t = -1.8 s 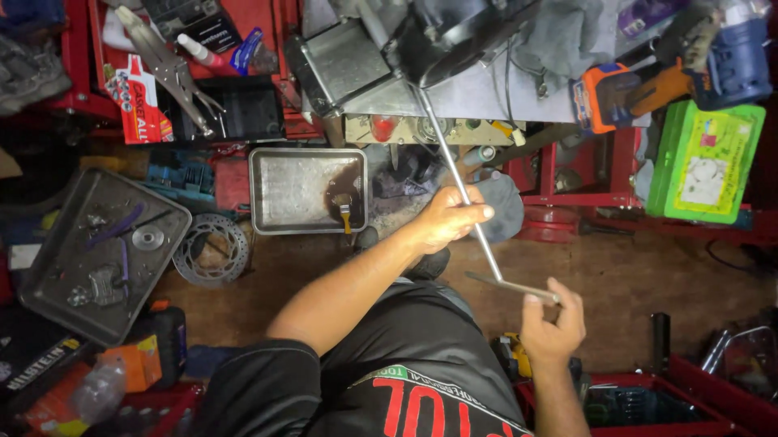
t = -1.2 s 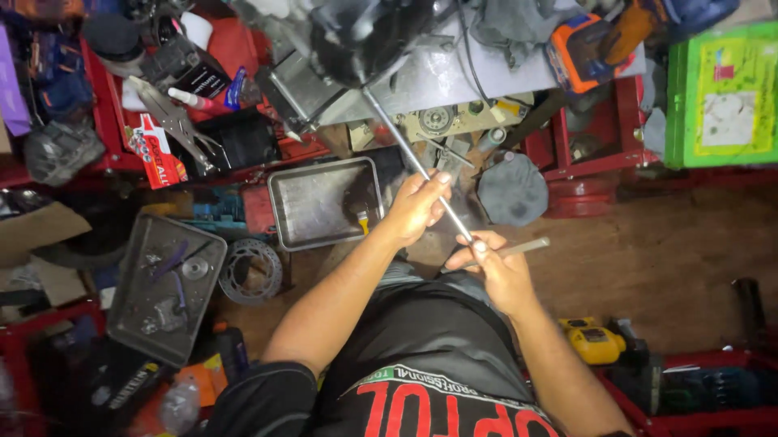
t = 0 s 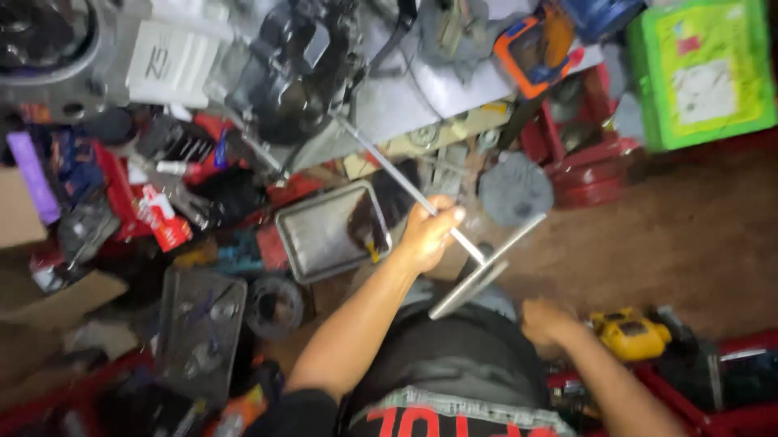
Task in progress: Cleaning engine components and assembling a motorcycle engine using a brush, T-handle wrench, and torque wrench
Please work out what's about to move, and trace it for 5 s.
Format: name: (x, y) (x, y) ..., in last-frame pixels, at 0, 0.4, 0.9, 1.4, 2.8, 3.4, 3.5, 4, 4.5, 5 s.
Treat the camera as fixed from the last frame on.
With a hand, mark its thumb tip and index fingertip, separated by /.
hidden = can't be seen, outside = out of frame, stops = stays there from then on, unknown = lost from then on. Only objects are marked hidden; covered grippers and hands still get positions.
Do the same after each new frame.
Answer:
steel T-handle wrench: (423, 202) (416, 189) (414, 187) (436, 174) (438, 174) (426, 167) (424, 166) (424, 165) (423, 157) (457, 143)
left hand: (464, 205)/(454, 208) (452, 196)/(442, 200) (446, 192)/(438, 198) (469, 177)/(464, 191) (484, 191)/(474, 198) (459, 171)/(448, 177) (457, 169)/(444, 176) (451, 163)/(438, 171) (432, 156)/(426, 173) (461, 141)/(457, 160)
right hand: (523, 318)/(530, 315) (523, 270)/(522, 257) (491, 255)/(501, 238) (491, 242)/(490, 215) (521, 249)/(523, 233) (534, 277)/(533, 264) (532, 264)/(529, 248) (514, 246)/(539, 210) (487, 214)/(466, 197) (513, 207)/(504, 179)

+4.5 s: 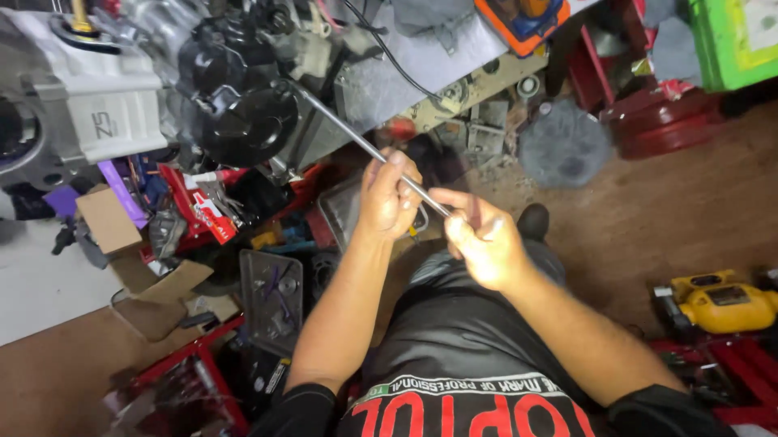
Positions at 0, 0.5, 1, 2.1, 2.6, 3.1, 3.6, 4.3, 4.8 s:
steel T-handle wrench: (383, 160) (402, 149) (419, 131) (416, 131) (412, 125) (400, 119) (417, 120) (363, 134) (421, 148)
left hand: (400, 154)/(397, 172) (417, 141)/(418, 160) (481, 160)/(477, 165) (447, 133)/(437, 141) (433, 118)/(427, 141) (421, 111)/(418, 135) (429, 110)/(413, 109) (379, 111)/(365, 130) (430, 145)/(436, 148)
right hand: (448, 220)/(431, 200) (462, 218)/(448, 188) (470, 201)/(481, 167) (568, 265)/(572, 242) (552, 246)/(549, 218) (475, 266)/(463, 240) (523, 286)/(535, 281) (406, 243)/(415, 198) (491, 219)/(480, 187)

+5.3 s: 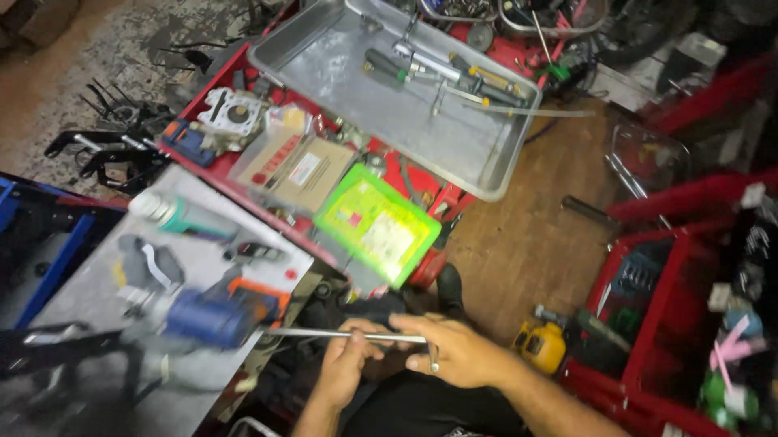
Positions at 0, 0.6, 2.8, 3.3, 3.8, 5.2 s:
steel T-handle wrench: (359, 336) (370, 163) (414, 71) stops
torque wrench with black and green grip: (452, 74) (445, 70) hidden (458, 281) (480, 323) outside
chrome socket extension bar: hidden (467, 170) hidden (422, 281) (459, 257) outside
left hand: (361, 333)/(375, 329) (378, 199)/(398, 219) unknown
right hand: (413, 360)/(395, 323) (483, 106)/(484, 88) (487, 83)/(482, 83) (493, 95)/(496, 90) (479, 225)/(451, 228) (347, 382)/(340, 375)

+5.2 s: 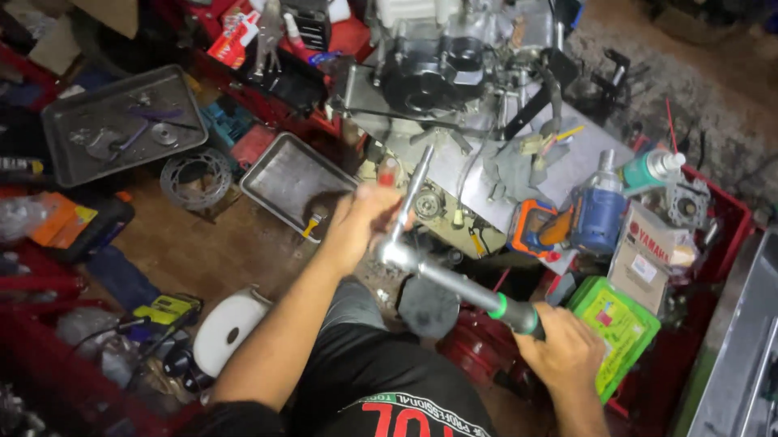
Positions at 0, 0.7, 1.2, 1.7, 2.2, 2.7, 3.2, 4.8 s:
torque wrench with black and green grip: (462, 286) (540, 366) outside outside outside (764, 395) (728, 377) (768, 395)
chrome socket extension bar: (413, 192) (598, 288) hidden hidden hidden hidden hidden hidden
left hand: (371, 186)/(408, 209) (447, 87)/(453, 88) (454, 100)/(461, 100) (446, 81)/(447, 70) (459, 78)/(463, 73) unknown
right hand: (520, 316)/(530, 311) (495, 390)/(520, 394) (540, 423)/outside (529, 408)/(545, 426) outside (712, 431)/outside (734, 405)/(721, 416) unknown

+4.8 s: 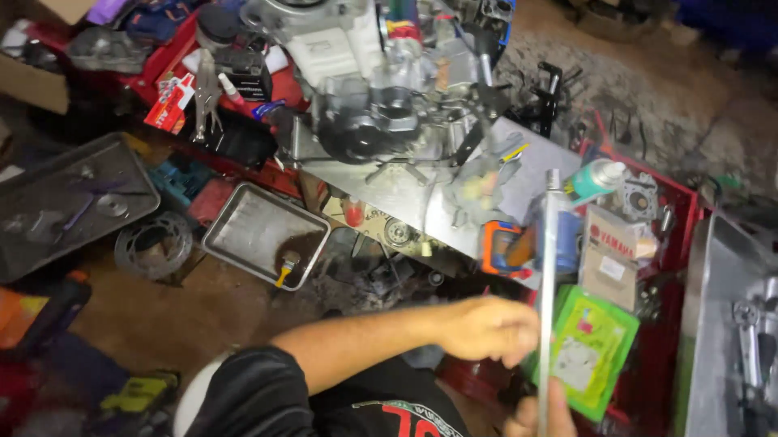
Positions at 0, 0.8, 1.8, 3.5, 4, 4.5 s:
steel T-handle wrench: hidden (421, 276) (419, 285) outside outside hidden
torque wrench with black and green grip: (754, 358) (754, 358) (754, 358) (754, 358) (754, 358) (597, 323)
left hand: (526, 334)/(546, 334) (392, 274)/(403, 282) (412, 298)/(403, 294) (363, 390)/(354, 403) (371, 366)/(359, 367) (462, 305)/(504, 305)

